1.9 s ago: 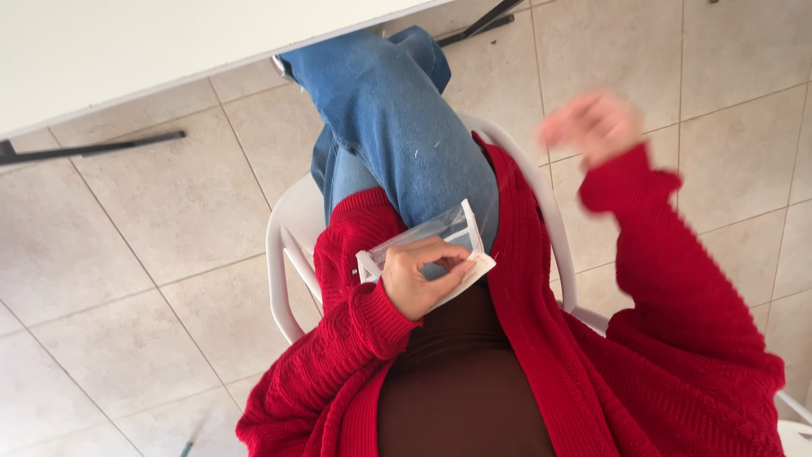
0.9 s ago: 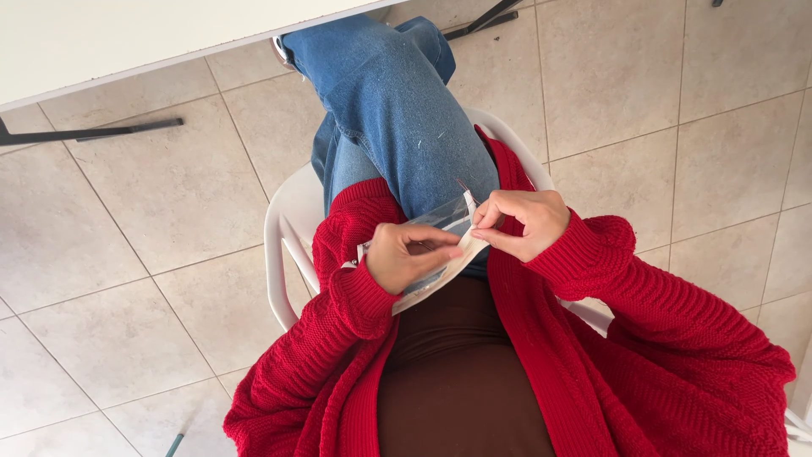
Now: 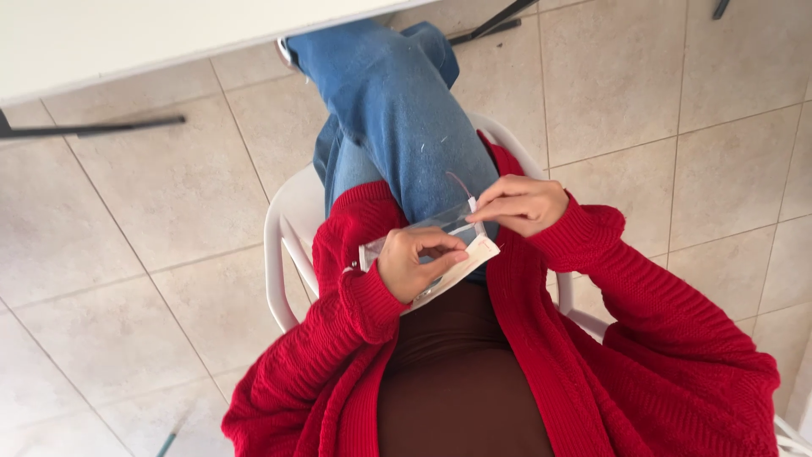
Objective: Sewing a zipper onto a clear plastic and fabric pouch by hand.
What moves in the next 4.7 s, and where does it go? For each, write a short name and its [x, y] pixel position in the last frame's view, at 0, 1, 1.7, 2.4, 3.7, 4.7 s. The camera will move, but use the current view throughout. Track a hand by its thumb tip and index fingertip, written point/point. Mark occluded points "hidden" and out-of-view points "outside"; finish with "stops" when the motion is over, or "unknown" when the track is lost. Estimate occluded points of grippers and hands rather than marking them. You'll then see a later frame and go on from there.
sewing needle with thread: [467, 220] [470, 242] [481, 246] [479, 243] [468, 234] [468, 239]
right hand: [481, 209]/[475, 218] [477, 239]/[488, 238] [494, 252]/[494, 245] [489, 246]/[494, 240] [488, 223]/[481, 236] [484, 230]/[478, 236]

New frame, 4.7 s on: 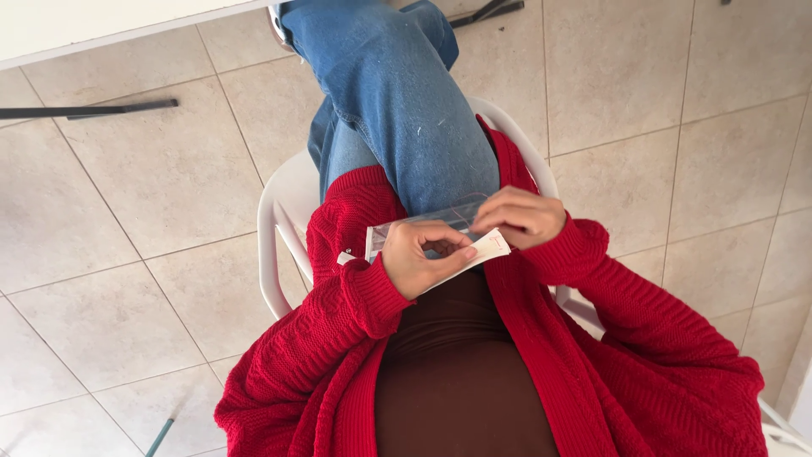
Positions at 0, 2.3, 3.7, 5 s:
clear plastic and denim pouch with white zipper: [434, 236] [436, 215] [434, 204] [446, 198]
sewing needle with thread: [469, 230] hidden hidden [474, 195]
left hand: [470, 252]/[467, 247] [464, 221]/[461, 217] [436, 205]/[441, 205] [456, 204]/[456, 200]
right hand: [486, 220]/[480, 227] [475, 212]/[473, 199] [476, 203]/[484, 203] [474, 196]/[477, 194]

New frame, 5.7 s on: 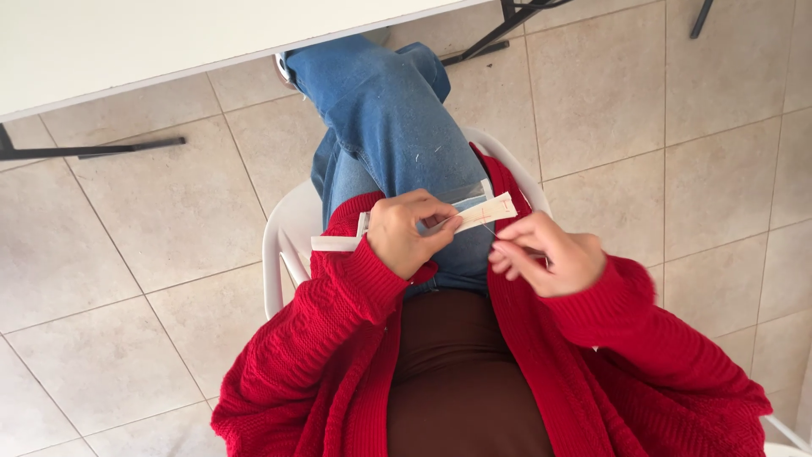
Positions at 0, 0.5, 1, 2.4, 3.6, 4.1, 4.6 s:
clear plastic and denim pouch with white zipper: [441, 212] [441, 214] [440, 214] [432, 218] [422, 208] stops
sewing needle with thread: [491, 231] [483, 230] [484, 230] hidden [722, 114] [560, 192] [467, 237]
left hand: [454, 221]/[455, 221] [456, 222]/[457, 227] [458, 223]/[459, 225] [465, 237]/[468, 246] [458, 237]/[463, 232] [462, 227]/[459, 233] [446, 229]/[444, 236]
right hand: [508, 246]/[499, 223] [491, 239]/[491, 239] [494, 241]/[494, 240] [499, 273]/[504, 270] [747, 117]/[727, 94] [466, 243]/[469, 230] [470, 231]/[476, 238]

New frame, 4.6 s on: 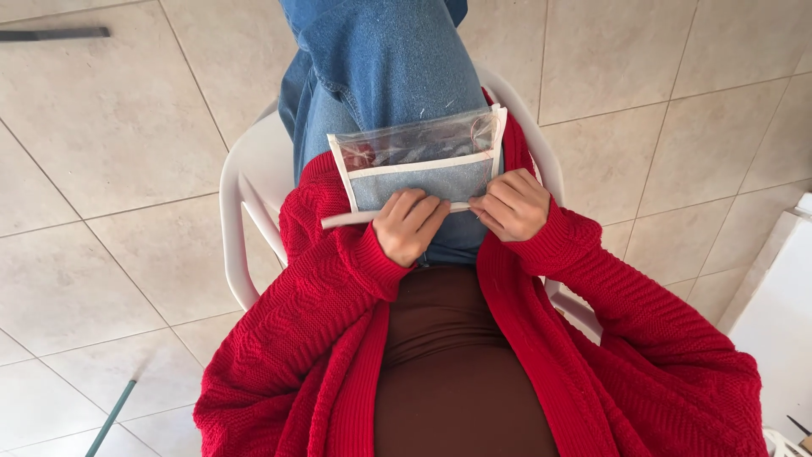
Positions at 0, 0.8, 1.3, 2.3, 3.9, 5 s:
clear plastic and denim pouch with white zipper: [421, 164] [433, 178] [426, 185] [428, 186] [427, 151] [423, 138]
sewing needle with thread: [469, 203] [466, 215] [463, 226] [458, 227] hidden hidden
left hand: [451, 199]/[447, 205] [445, 217]/[445, 217] [439, 223]/[446, 234] [446, 223]/[447, 234] [454, 196]/[452, 195] [455, 175]/[453, 173]
right hand: [474, 198]/[479, 204] [471, 188]/[474, 191] [470, 218]/[467, 223] [467, 207]/[465, 218] [478, 196]/[479, 198] [486, 184]/[479, 168]

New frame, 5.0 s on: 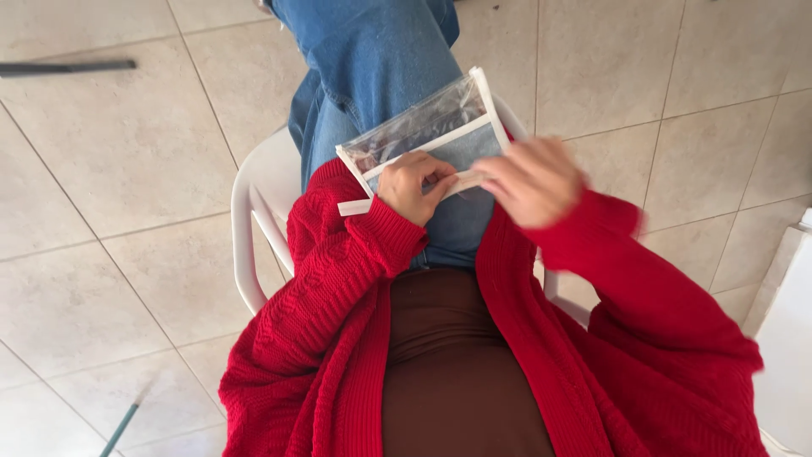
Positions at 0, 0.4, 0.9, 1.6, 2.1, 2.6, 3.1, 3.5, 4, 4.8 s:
clear plastic and denim pouch with white zipper: [424, 142] [421, 142] [422, 135] [446, 120] [449, 120] [447, 122] [443, 112] [446, 120] [435, 108] [430, 105]
sewing needle with thread: hidden [457, 176] [452, 170] hidden hidden hidden hidden hidden hidden [447, 149]
left hand: [454, 179]/[452, 177] [437, 182]/[439, 179] [412, 183]/[425, 181] [445, 175]/[456, 168] [445, 174]/[460, 166] [451, 183]/[458, 168] [457, 156]/[469, 143] [457, 180]/[458, 153] [423, 150]/[425, 159] [440, 151]/[439, 149]
right hand: [484, 182]/[476, 167] [456, 171]/[467, 166] [456, 170]/[464, 160] [463, 168]/[478, 165] [483, 160]/[489, 161] [487, 160]/[491, 161] [461, 185]/[463, 182] [483, 193]/[489, 176] [453, 168]/[463, 152] [452, 150]/[460, 143]

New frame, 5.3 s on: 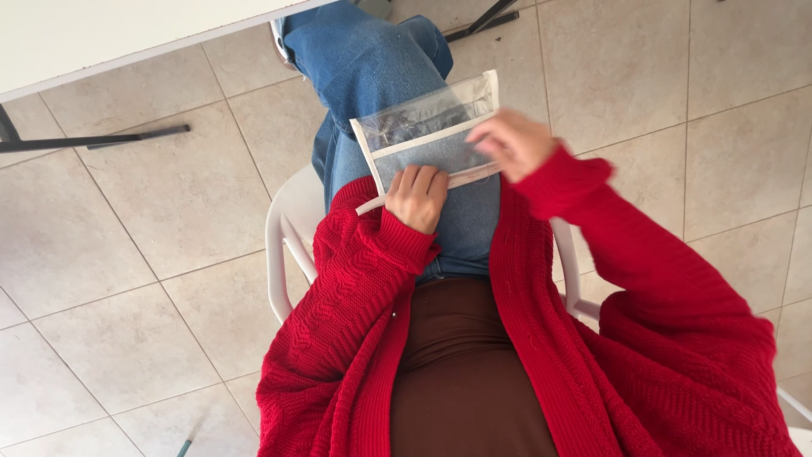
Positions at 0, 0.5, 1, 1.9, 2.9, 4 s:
sewing needle with thread: [455, 180] [459, 185] [463, 191] [462, 196] [500, 179] hidden
right hand: [477, 148]/[474, 149] [456, 310]/[434, 297] [468, 192]/[468, 192] [468, 202]/[465, 204] [497, 188]/[496, 188] [490, 214]/[499, 209]

